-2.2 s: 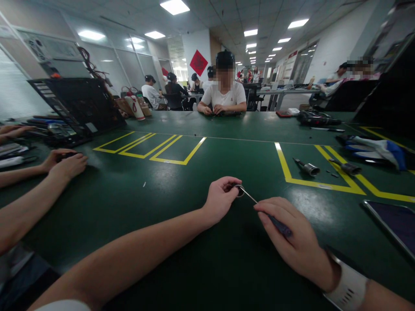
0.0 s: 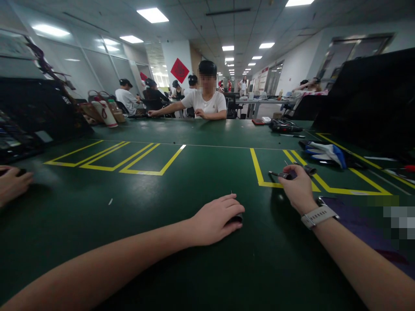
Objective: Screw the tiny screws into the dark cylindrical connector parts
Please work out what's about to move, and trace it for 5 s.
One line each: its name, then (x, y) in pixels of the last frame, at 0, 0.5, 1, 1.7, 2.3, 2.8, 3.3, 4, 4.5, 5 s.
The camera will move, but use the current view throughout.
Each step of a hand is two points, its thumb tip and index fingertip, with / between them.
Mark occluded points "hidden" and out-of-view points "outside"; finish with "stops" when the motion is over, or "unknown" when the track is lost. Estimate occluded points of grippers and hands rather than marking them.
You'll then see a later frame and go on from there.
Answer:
purple-handled screwdriver: (292, 168) (284, 173) (287, 175) (251, 213) (250, 210) (244, 208) (250, 211) (249, 214) (246, 214) (247, 224)
dark cylindrical connector: (283, 175) (277, 179) stops
dark cylindrical connector: (237, 218) (228, 215) (225, 203) (216, 198) (216, 198) (216, 199) (216, 201) (214, 206) (211, 205) (214, 208)
left hand: (241, 228)/(249, 217) (233, 227)/(241, 207) (230, 213)/(232, 195) (228, 211)/(223, 190) (227, 211)/(220, 193) (228, 211)/(221, 193) (229, 212)/(222, 197) (223, 209)/(219, 208) stops
right hand: (279, 175)/(282, 169) (275, 181)/(276, 172) (277, 171)/(276, 167) (242, 207)/(240, 213) (243, 204)/(240, 211) (242, 202)/(241, 208) (241, 203)/(240, 211) (237, 206)/(239, 218) (236, 204)/(236, 218) (231, 215)/(231, 231)

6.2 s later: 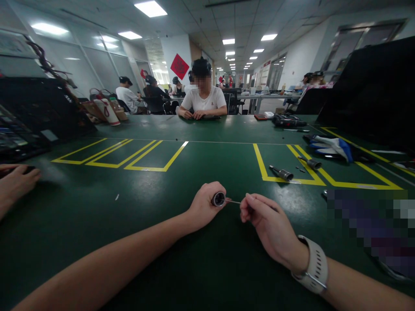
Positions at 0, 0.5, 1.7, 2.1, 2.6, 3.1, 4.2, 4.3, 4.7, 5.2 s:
purple-handled screwdriver: (249, 205) (251, 210) (251, 210) (246, 206) (250, 211) (248, 206) (246, 207) (245, 206) (243, 207) (249, 179)
dark cylindrical connector: (219, 199) (219, 201) (219, 200) (219, 202) (220, 202) (219, 199) (219, 202) (219, 201) (219, 198) (225, 179)
left hand: (228, 199)/(221, 202) (228, 201)/(223, 203) (225, 200)/(223, 202) (229, 202)/(224, 204) (225, 200)/(223, 203) (226, 200)/(223, 202) (228, 201)/(223, 204) (229, 202)/(223, 204) (228, 201)/(223, 201) (236, 185)/(229, 184)
right hand: (246, 195)/(242, 209) (243, 201)/(240, 214) (244, 200)/(240, 211) (247, 196)/(245, 210) (243, 201)/(240, 213) (247, 196)/(245, 209) (247, 198)/(245, 211) (248, 197)/(246, 210) (240, 199)/(237, 213) (236, 171)/(238, 184)

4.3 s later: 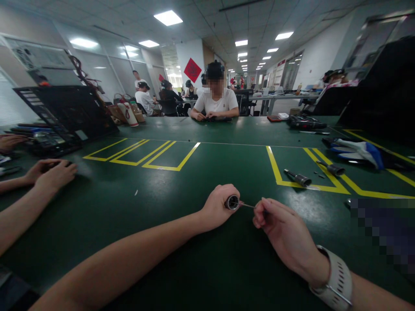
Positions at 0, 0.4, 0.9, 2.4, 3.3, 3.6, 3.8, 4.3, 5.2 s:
purple-handled screwdriver: (260, 208) (258, 209) (264, 182) (269, 184) (272, 192) stops
dark cylindrical connector: (232, 202) (231, 199) (238, 180) (239, 184) stops
left hand: (242, 204)/(236, 205) (241, 202)/(235, 202) (249, 186)/(242, 185) (246, 187)/(242, 187) stops
right hand: (263, 199)/(261, 213) (255, 201)/(252, 215) (250, 173)/(252, 186) (256, 175)/(254, 182) (256, 181)/(256, 188) stops

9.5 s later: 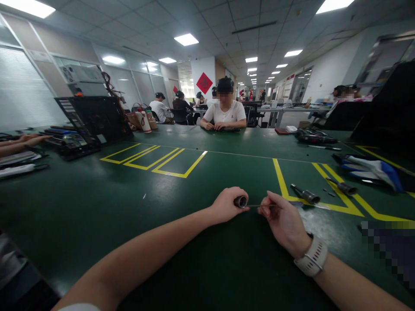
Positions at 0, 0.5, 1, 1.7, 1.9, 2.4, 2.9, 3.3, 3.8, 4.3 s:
purple-handled screwdriver: (276, 205) (273, 208) (277, 202) (269, 208) (269, 208) (282, 207) (274, 213) stops
dark cylindrical connector: (241, 201) (242, 208) (242, 215) (241, 211) (241, 211) (241, 208) (241, 207) (243, 213) stops
left hand: (250, 212)/(247, 204) (243, 211)/(244, 208) (244, 212)/(243, 213) (256, 222)/(254, 224) (255, 223)/(253, 226) (245, 213)/(246, 211) (245, 212)/(244, 211) (247, 214)/(244, 215) (244, 213)/(245, 212) (248, 215)/(246, 217)
right hand: (267, 192)/(268, 205) (261, 193)/(268, 210) (273, 189)/(270, 199) (249, 200)/(246, 201) (250, 200)/(246, 200) (264, 194)/(262, 196) (253, 202)/(251, 209) (251, 206)/(251, 215) stops

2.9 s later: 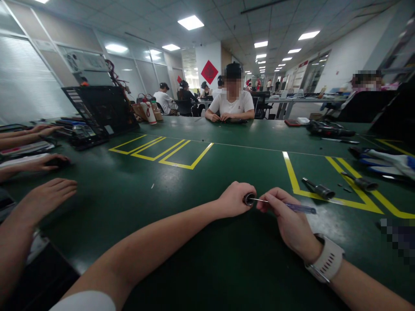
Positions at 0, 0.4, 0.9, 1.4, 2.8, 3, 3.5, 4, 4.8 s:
purple-handled screwdriver: (287, 206) (286, 207) (289, 207) (287, 206) (274, 208) (275, 209) (282, 212) (285, 210) (285, 204)
dark cylindrical connector: (249, 199) (252, 204) (251, 204) (252, 206) (240, 184) (239, 183) (246, 194) (250, 204) (249, 201)
left hand: (253, 204)/(253, 203) (256, 206)/(252, 207) (253, 205)/(254, 204) (256, 207)/(254, 209) (240, 188)/(242, 184) (244, 189)/(244, 184) (253, 201)/(250, 198) (255, 207)/(253, 205) (252, 203)/(251, 202)
right hand: (264, 194)/(262, 201) (262, 198)/(261, 207) (266, 198)/(266, 209) (264, 197)/(264, 207) (254, 201)/(250, 205) (259, 198)/(249, 203) (259, 200)/(259, 202) (261, 204)/(262, 209) (262, 199)/(264, 203)

